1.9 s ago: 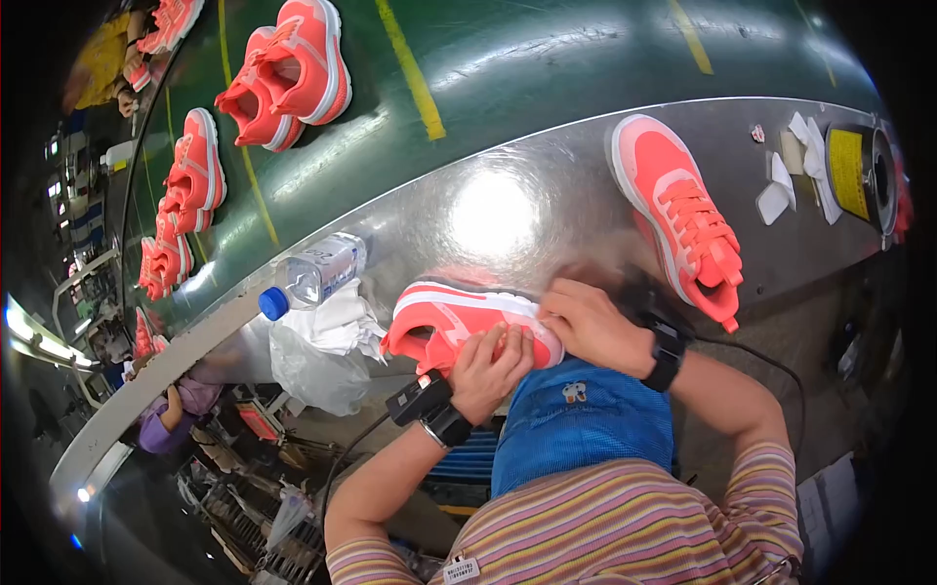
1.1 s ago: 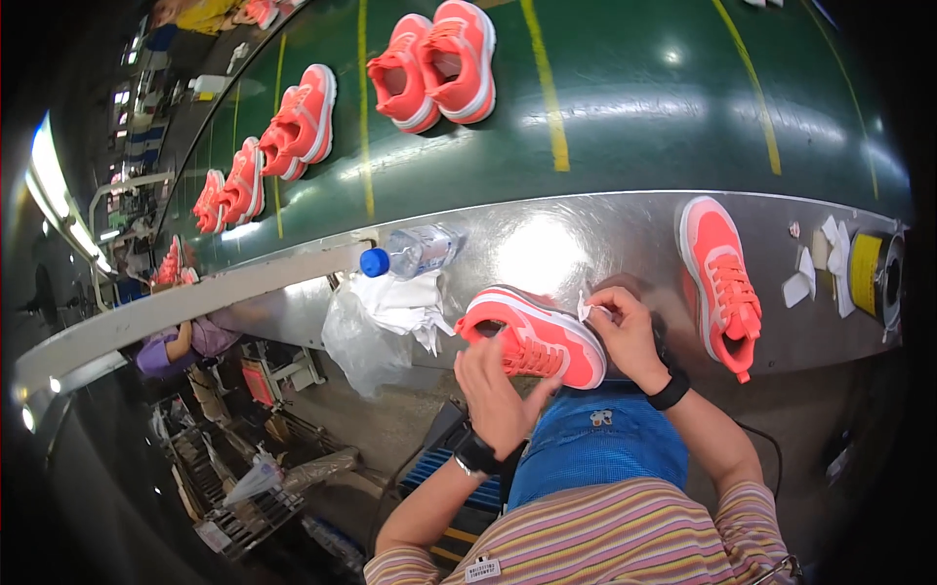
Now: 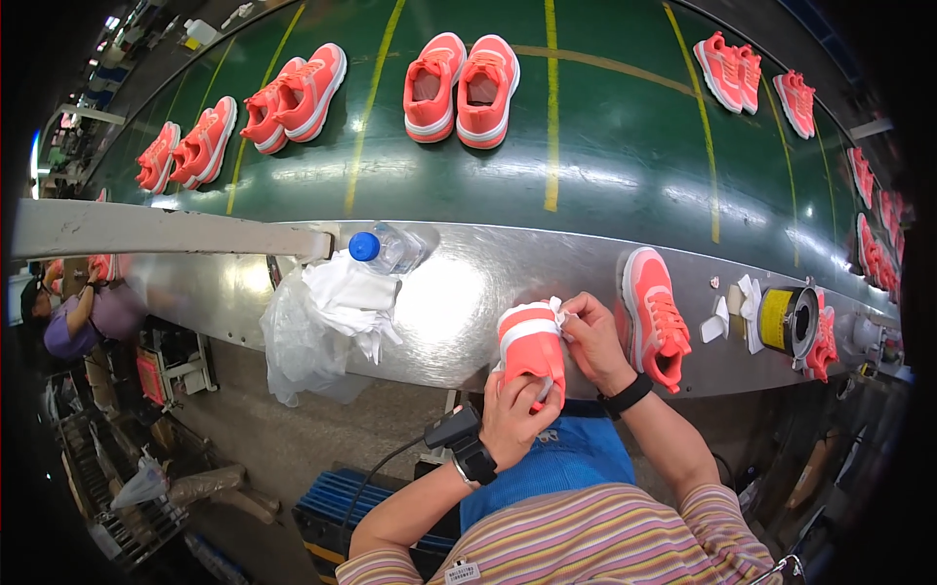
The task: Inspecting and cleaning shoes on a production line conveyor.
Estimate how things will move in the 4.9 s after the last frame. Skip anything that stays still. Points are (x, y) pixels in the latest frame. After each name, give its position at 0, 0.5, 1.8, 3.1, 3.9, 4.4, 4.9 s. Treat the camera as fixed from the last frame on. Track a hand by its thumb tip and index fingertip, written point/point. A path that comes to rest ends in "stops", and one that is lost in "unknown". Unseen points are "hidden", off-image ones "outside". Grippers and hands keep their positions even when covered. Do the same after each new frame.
coral sneaker with white sole: (530, 351) (518, 374) (523, 340) (530, 302) (511, 313) (532, 300) (535, 296)
coral sneaker with white sole: (654, 314) (654, 314) (640, 324) (608, 315) (601, 327) (600, 301) (603, 305)
small white wiping cloth: (559, 314) (623, 356) (687, 331) stops
left hand: (538, 411)/(559, 393) (528, 430)/(533, 415) (494, 377)/(502, 354) (529, 377)/(498, 305) (507, 374)/(453, 316) (522, 347)/(510, 311) (520, 341)/(524, 323)
right hand: (558, 316)/(563, 313) (635, 346)/(632, 338) (649, 361)/(646, 335) (602, 381)/(658, 320) (590, 386)/(657, 331) (595, 348)/(626, 306) (539, 391)/(541, 357)

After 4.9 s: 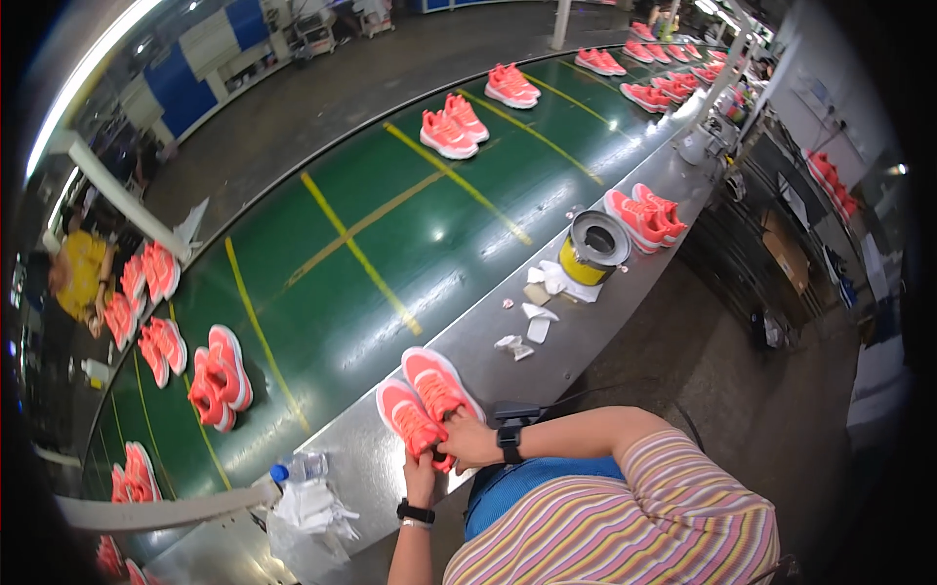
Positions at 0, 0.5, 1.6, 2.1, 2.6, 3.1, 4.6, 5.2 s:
coral sneaker with white sole: (408, 418) (524, 145) (570, 129) stops
coral sneaker with white sole: (442, 389) (551, 115) (583, 116) stops
coral sneaker with white sole: (208, 389) (208, 389) (208, 389) (218, 385) (304, 399) (376, 429) (375, 436) (393, 477)
coral sneaker with white sole: (228, 369) (228, 369) (228, 369) (242, 366) (295, 345) (427, 385) (412, 405) (413, 397)
small white wiping cloth: (512, 347) (512, 347) (512, 347) (512, 347) (512, 347) (512, 347) (512, 347) (489, 359)
left hand: (425, 449)/(422, 438) (428, 448)/(417, 447) (263, 412)/(255, 400) (260, 408)/(246, 398) (276, 355)/(294, 365) (425, 468)/(403, 464) (415, 470)/(356, 453) (377, 488)/(393, 485)
right hand: (459, 467)/(440, 448) (557, 175)/(543, 163) unknown

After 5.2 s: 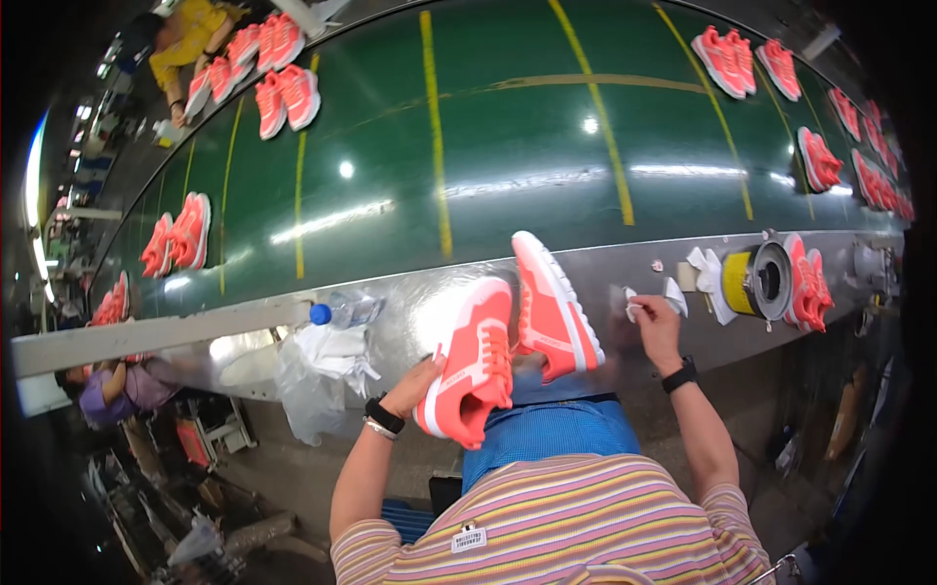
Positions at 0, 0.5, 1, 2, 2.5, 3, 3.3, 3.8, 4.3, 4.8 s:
coral sneaker with white sole: (470, 360) (446, 447) (464, 440) (431, 411) (466, 355) (457, 350) (459, 343) (455, 338) stops
small white wiping cloth: (632, 304) (501, 394) (537, 398) (518, 351) (537, 336) (550, 348) (511, 341) (501, 333) (511, 348) (506, 351)
left hand: (444, 360)/(457, 359) (450, 433)/(472, 434) (463, 435)/(481, 433) (414, 405)/(426, 401) (449, 340)/(450, 314) (479, 382)/(497, 351) (480, 383)/(497, 354) stops
right hand: (631, 310)/(629, 299) (503, 400)/(497, 393) (534, 408)/(529, 399) (524, 363)/(523, 353) (548, 349)/(543, 339) (548, 355)/(549, 343) (519, 348)/(513, 340) (520, 347)/(516, 344) (515, 349)/(509, 345) (520, 355)/(513, 351)

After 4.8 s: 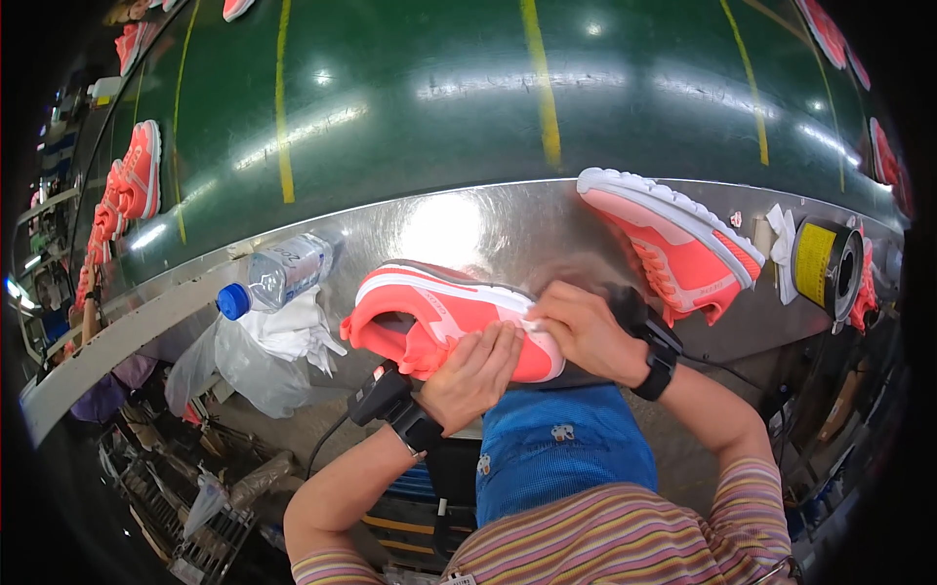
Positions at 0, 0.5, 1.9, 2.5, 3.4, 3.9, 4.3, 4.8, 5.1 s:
small white wiping cloth: (530, 320) (573, 337) (559, 286) (530, 313) (509, 312) (549, 282) (540, 315) (512, 315) (514, 315)
right hand: (547, 324)/(538, 318) (579, 327)/(572, 320) (552, 297)/(555, 286) (541, 304)/(528, 303) (539, 318)/(530, 315) (540, 289)/(535, 282) (542, 313)/(530, 307) (538, 318)/(528, 317) (541, 320)/(529, 314)

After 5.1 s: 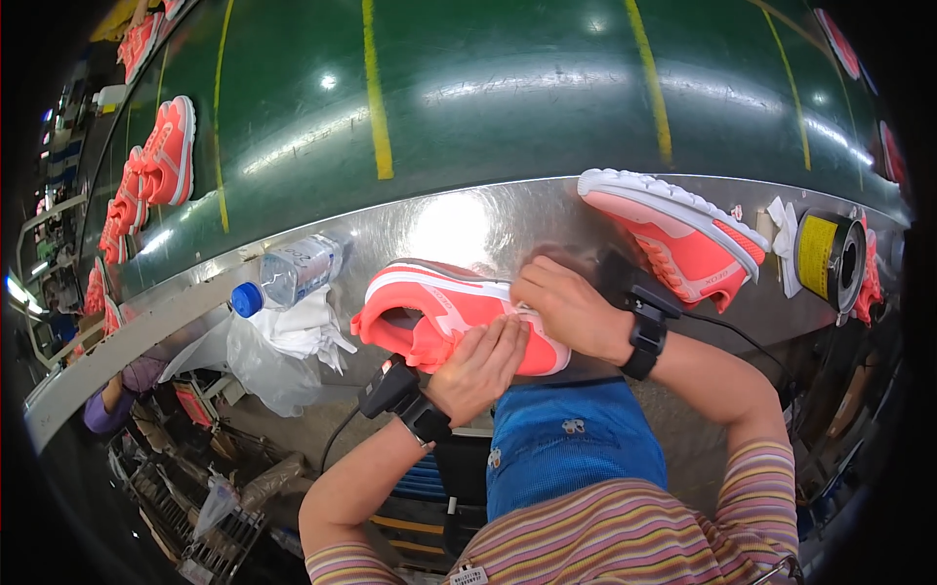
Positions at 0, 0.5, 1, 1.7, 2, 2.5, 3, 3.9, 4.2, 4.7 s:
coral sneaker with white sole: (460, 319) (460, 320) (464, 321) (464, 320) (470, 321) (463, 319) (442, 333) stops
small white wiping cloth: (520, 309) (533, 315) (525, 296) (554, 328) (601, 343) (554, 312) (485, 267) (414, 250) (419, 252) (457, 259)
clear plastic bottle with blue cap: (291, 272) (291, 272) (291, 272) (291, 272) (291, 272) (291, 272) (299, 268) (279, 245) (277, 253) (297, 259)
left hand: (501, 363)/(520, 324) (499, 364)/(520, 325) (496, 362)/(519, 325) (495, 362)/(515, 326) (479, 388)/(502, 339) (454, 366)/(469, 326) (332, 298)/(271, 278) (303, 274)/(308, 224) (296, 280)/(318, 238) (316, 279)/(276, 240)
right hand: (545, 314)/(533, 308) (541, 315)/(529, 308) (541, 291)/(528, 285) (561, 325)/(553, 324) (604, 338)/(595, 333) (559, 311)/(550, 305) (493, 259)/(483, 240) (410, 246)/(401, 233) (415, 252)/(407, 240) (461, 263)/(452, 248)

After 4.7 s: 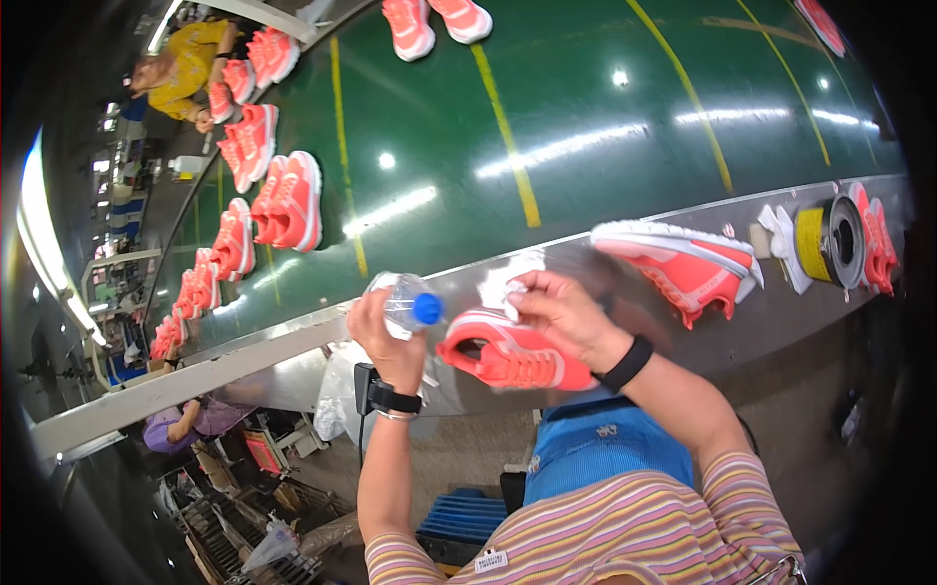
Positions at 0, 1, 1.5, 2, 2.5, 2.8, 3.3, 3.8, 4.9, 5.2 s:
coral sneaker with white sole: (515, 352) (518, 352) (517, 353) (516, 354) (508, 365) (502, 368) (499, 371) (516, 379) (521, 359) (510, 362)
coral sneaker with white sole: (679, 268) (679, 268) (679, 268) (679, 268) (679, 268) (679, 268) (679, 268) (679, 268) (657, 269) (656, 239)
small white wiping cloth: (514, 297) (562, 332) (577, 339) (540, 331) (578, 356) (548, 350) (481, 344) hidden (594, 326) (594, 326)
clear plastic bottle with blue cap: (403, 303) (371, 313) stops
left hand: (413, 320)/(386, 290) (524, 381)/(543, 353) (524, 385)/(542, 358) (521, 387)/(540, 364) (521, 396)/(534, 377) (526, 398)/(536, 381) (537, 398)/(543, 384) (541, 398)/(546, 386) (468, 354)/(487, 324) (467, 375)/(481, 354)
right hand: (516, 299)/(510, 290) (569, 337)/(566, 332) (572, 342)/(568, 335) (556, 335)/(548, 330) (577, 362)/(573, 355) (550, 355)/(544, 348) (485, 346)/(480, 341) (439, 365)/(442, 361) (706, 293)/(703, 223) (691, 276)/(695, 205)

